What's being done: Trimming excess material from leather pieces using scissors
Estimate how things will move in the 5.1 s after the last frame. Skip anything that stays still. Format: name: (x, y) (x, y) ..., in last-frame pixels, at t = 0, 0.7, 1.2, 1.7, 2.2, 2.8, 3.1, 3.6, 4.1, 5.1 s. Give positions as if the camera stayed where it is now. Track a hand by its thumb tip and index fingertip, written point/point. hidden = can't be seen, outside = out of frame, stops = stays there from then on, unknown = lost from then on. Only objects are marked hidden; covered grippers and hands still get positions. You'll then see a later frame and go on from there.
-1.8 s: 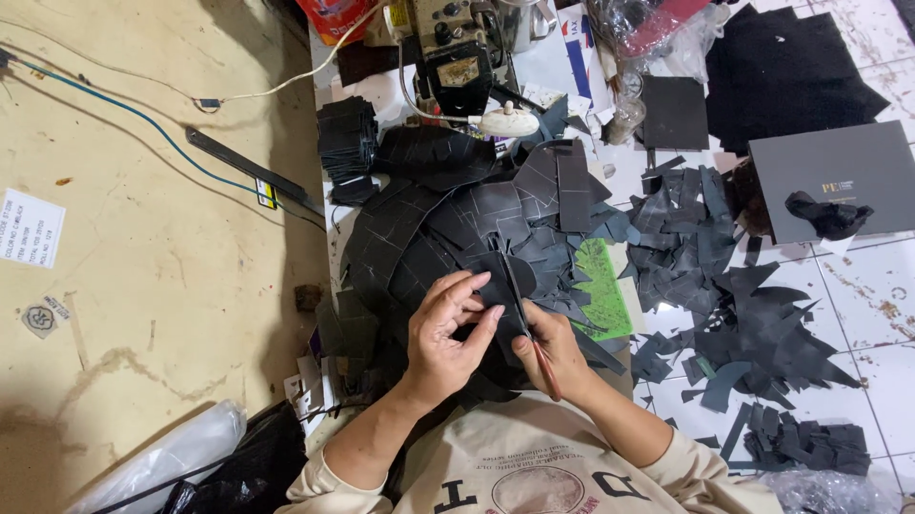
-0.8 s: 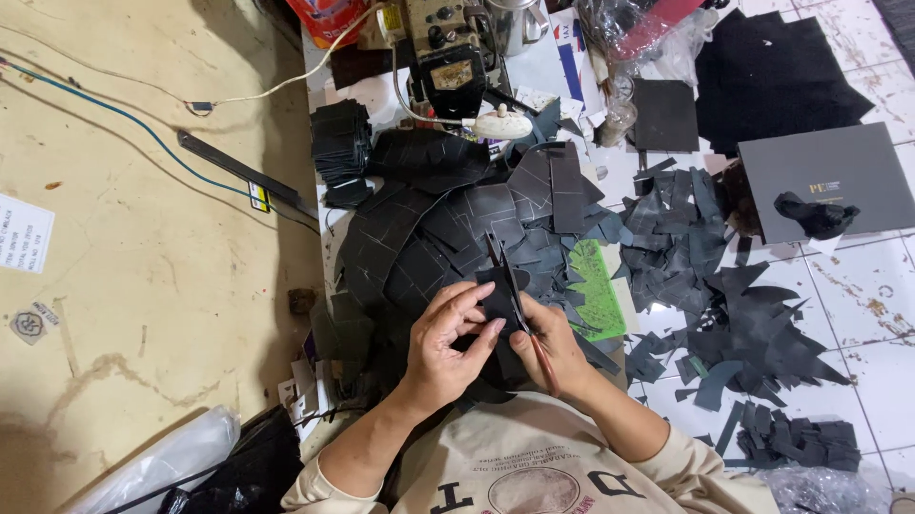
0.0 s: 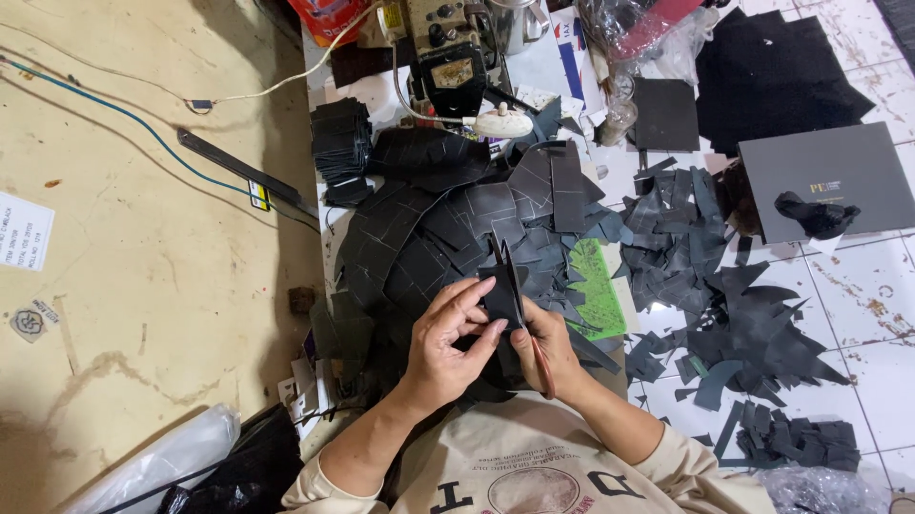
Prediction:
large scissors with reddish-brown handles: (522, 318) (519, 328) (516, 329) (517, 326) (518, 330) (535, 302) (563, 259) (518, 337) (507, 330) (509, 325)
black leather strip: (497, 297) (461, 304) (465, 310) (465, 307) (470, 316) (483, 317) (482, 278) (472, 269) (456, 285) (452, 299)
left hand: (501, 321)/(492, 276) (443, 313)/(473, 293) (444, 321)/(475, 300) (443, 317)/(474, 296) (450, 324)/(482, 306) (468, 331)/(496, 292) (451, 298)/(457, 294) (460, 280)/(469, 272) (465, 287)/(470, 278) (474, 296)/(477, 290)
right hand: (522, 326)/(497, 328) (521, 352)/(495, 333) (512, 349)/(490, 336) (517, 344)/(497, 336) (511, 353)/(497, 341) (509, 315)/(511, 323) (536, 271)/(538, 272) (533, 350)/(504, 356) (502, 346)/(488, 337) (508, 339)/(494, 343)

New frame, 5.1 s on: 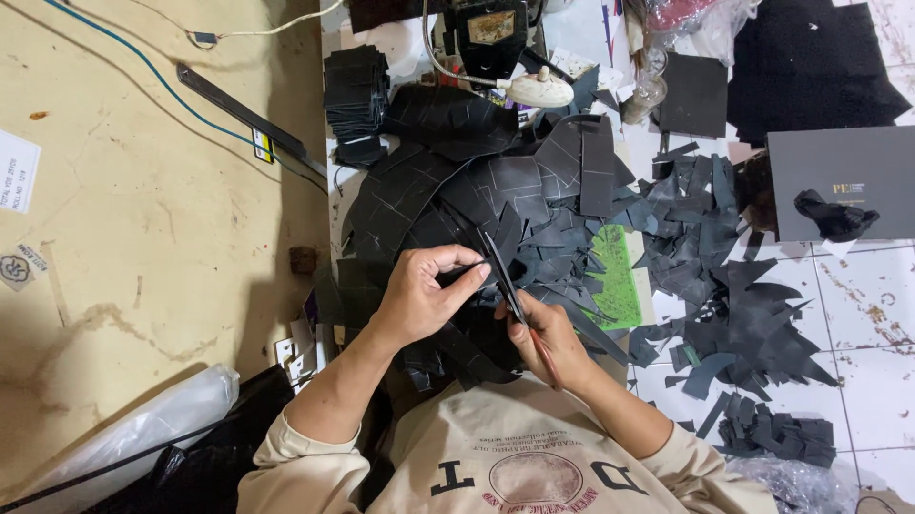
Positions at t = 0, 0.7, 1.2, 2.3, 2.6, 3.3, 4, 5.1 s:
large scissors with reddish-brown handles: (516, 307) (581, 249) (521, 322) (516, 311) (515, 308) (513, 299) (572, 258) (518, 266)
black leather strip: (460, 274) (496, 265) (480, 250) (462, 272) (465, 280) (469, 276) (481, 237) (471, 215)
left hand: (485, 274)/(488, 267) (471, 276)/(481, 276) (473, 262)/(477, 263) (475, 268)/(484, 274) (476, 277)/(486, 284) (476, 272)/(488, 278) (492, 248)/(471, 213) (470, 227)/(470, 207)
right hand: (516, 322)/(498, 323) (550, 253)/(546, 258) (528, 343)/(503, 338) (516, 329)/(500, 328) (513, 329)/(502, 332) (510, 314)/(499, 323) (584, 265)/(547, 276) (523, 263)/(505, 291)

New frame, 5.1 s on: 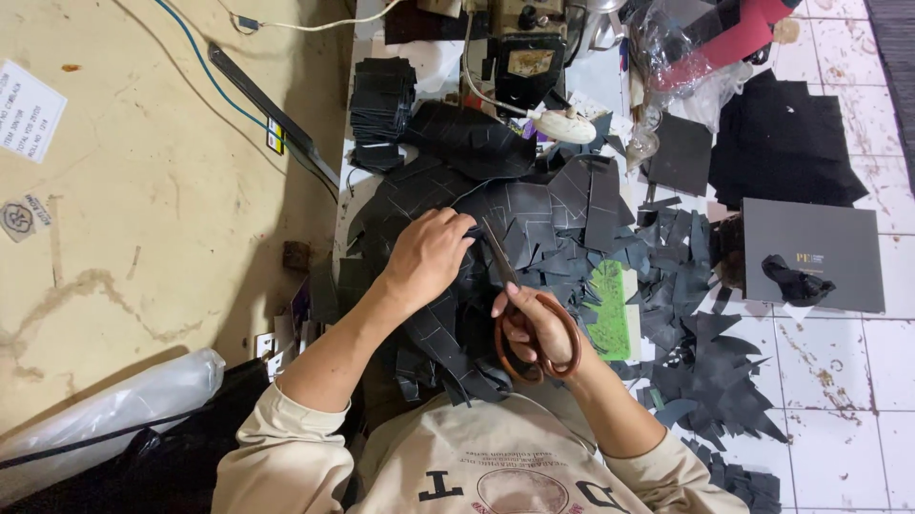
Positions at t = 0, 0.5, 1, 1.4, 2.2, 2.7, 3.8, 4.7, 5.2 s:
large scissors with reddish-brown handles: (512, 286) (592, 264) (596, 264) (590, 262) (588, 269) (591, 266) (609, 261) (601, 221) (567, 307)
black leather strip: (470, 231) (380, 116) (407, 94) hidden hidden hidden hidden hidden hidden
black leather sheet with white grid lines: (473, 138) (473, 138) (473, 138) (464, 124) (489, 268) (506, 268) (488, 275) (500, 244) (465, 225)
left hand: (468, 243)/(470, 224) (386, 130)/(378, 113) (400, 101)/(403, 94) (407, 114)/(405, 102) (493, 324)/(510, 309) (434, 243)/(405, 194) (396, 256)/(409, 245) (456, 282)/(458, 263) (465, 246)/(467, 196)
right hand: (517, 283)/(497, 309) (599, 266)/(569, 273) (590, 273)/(570, 276) (583, 271)/(565, 272) (578, 272)/(565, 279) (570, 271)/(570, 270) (588, 270)/(590, 270) (577, 235)/(578, 222) (564, 332)/(538, 313)

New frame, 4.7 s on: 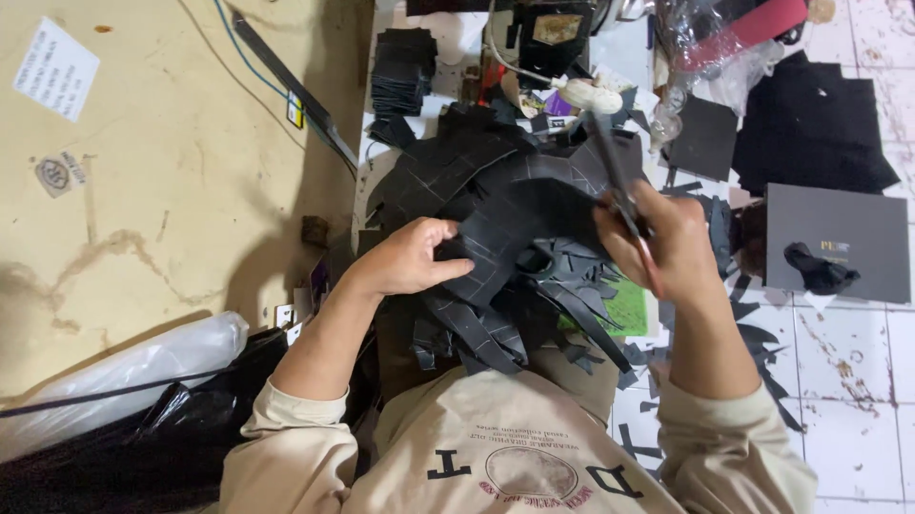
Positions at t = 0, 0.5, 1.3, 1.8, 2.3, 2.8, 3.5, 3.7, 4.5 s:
large scissors with reddish-brown handles: (626, 207) (588, 294) (541, 309) (541, 307) (540, 298) stops
black leather sheet with white grid lines: (522, 228) (487, 209) (496, 226) (499, 227) (497, 222) (497, 231) stops
left hand: (474, 268)/(478, 250) (486, 230)/(489, 179) (529, 254)/(517, 206) (528, 256)/(515, 209) (527, 252)/(512, 206) (529, 268)/(518, 228) (532, 278)/(521, 236) (532, 278)/(523, 236) (486, 249)/(489, 199)
right hand: (600, 222)/(602, 208) (585, 320)/(558, 301) (529, 326)/(512, 298) (532, 325)/(512, 302) (534, 328)/(513, 309) (537, 327)/(514, 306) (538, 324)/(519, 318) (538, 323)/(520, 321) (550, 321)/(518, 320)

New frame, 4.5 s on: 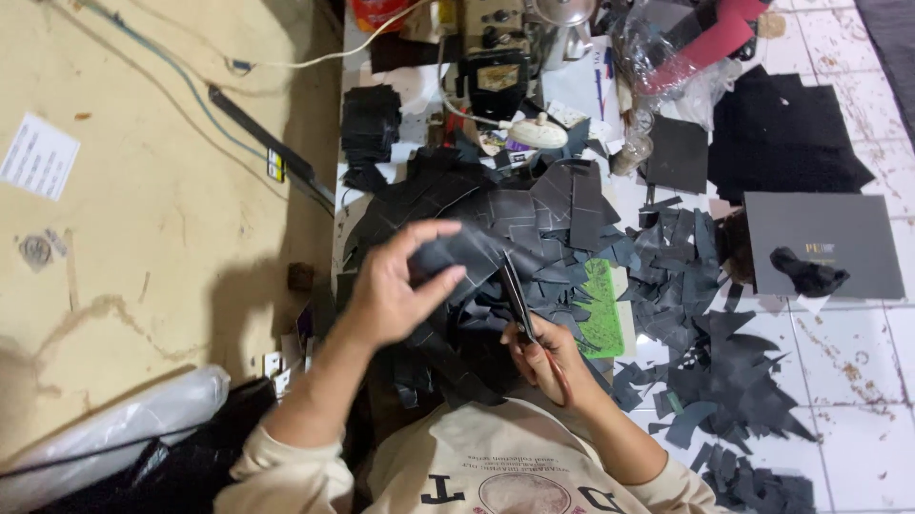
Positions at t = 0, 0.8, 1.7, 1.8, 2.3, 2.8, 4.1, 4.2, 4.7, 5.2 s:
large scissors with reddish-brown handles: (525, 320) (514, 328) (511, 333) (512, 334) (513, 332) (517, 327) (515, 334) (516, 333) (516, 332) (540, 309)
black leather sheet with white grid lines: (472, 257) (513, 257) (514, 261) (516, 261) (521, 265) (526, 271) (528, 270) (530, 268) (530, 268) (520, 267)
left hand: (465, 277)/(463, 229) (473, 279)/(479, 253) (474, 287)/(478, 262) (473, 289)/(478, 263) (480, 297)/(484, 272) (481, 305)/(487, 282) (484, 317)/(490, 293) (487, 319)/(493, 295) (485, 320)/(493, 294) (484, 310)/(478, 262)
right hand: (532, 343)/(504, 343) (517, 344)/(491, 341) (511, 356)/(491, 350) (510, 356)/(491, 349) (515, 345)/(495, 355) (514, 347)/(505, 356) (511, 347)/(502, 359) (513, 344)/(504, 360) (515, 344)/(509, 364) (516, 314)/(509, 322)

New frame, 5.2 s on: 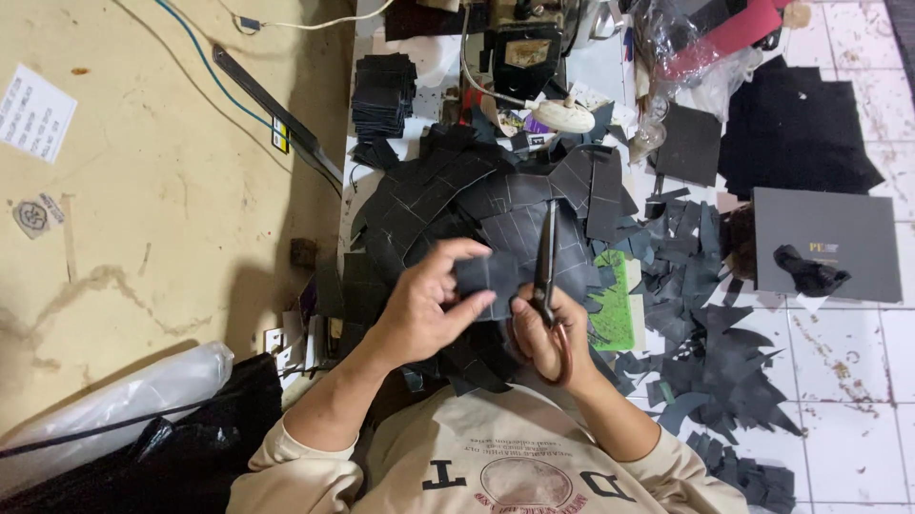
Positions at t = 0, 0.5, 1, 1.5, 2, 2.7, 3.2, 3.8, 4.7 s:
large scissors with reddish-brown handles: (545, 297) (526, 317) (521, 317) (517, 315) (518, 315) (521, 314) (524, 312) (555, 286) (601, 294)
black leather sheet with white grid lines: (526, 254) (528, 239) (530, 243) (534, 245) (546, 239) stops
small black leather rectangle: hidden hidden hidden hidden (489, 272) (497, 282) (498, 292) (446, 262) hidden
left hand: (487, 298)/(483, 248) (478, 261)/(479, 222) (488, 271)/(488, 228) (485, 274)/(483, 230) (493, 288)/(493, 249) (501, 298)/(505, 264) (504, 308)/(507, 275) (443, 271)/(438, 221) (574, 241)/(572, 246)
right hand: (520, 302)/(513, 310) (533, 349)/(500, 325) (517, 341)/(495, 321) (516, 349)/(495, 331) (516, 345)/(494, 324) (518, 335)/(511, 338) (519, 337)/(515, 343) (583, 288)/(524, 295) (632, 299)/(577, 294)

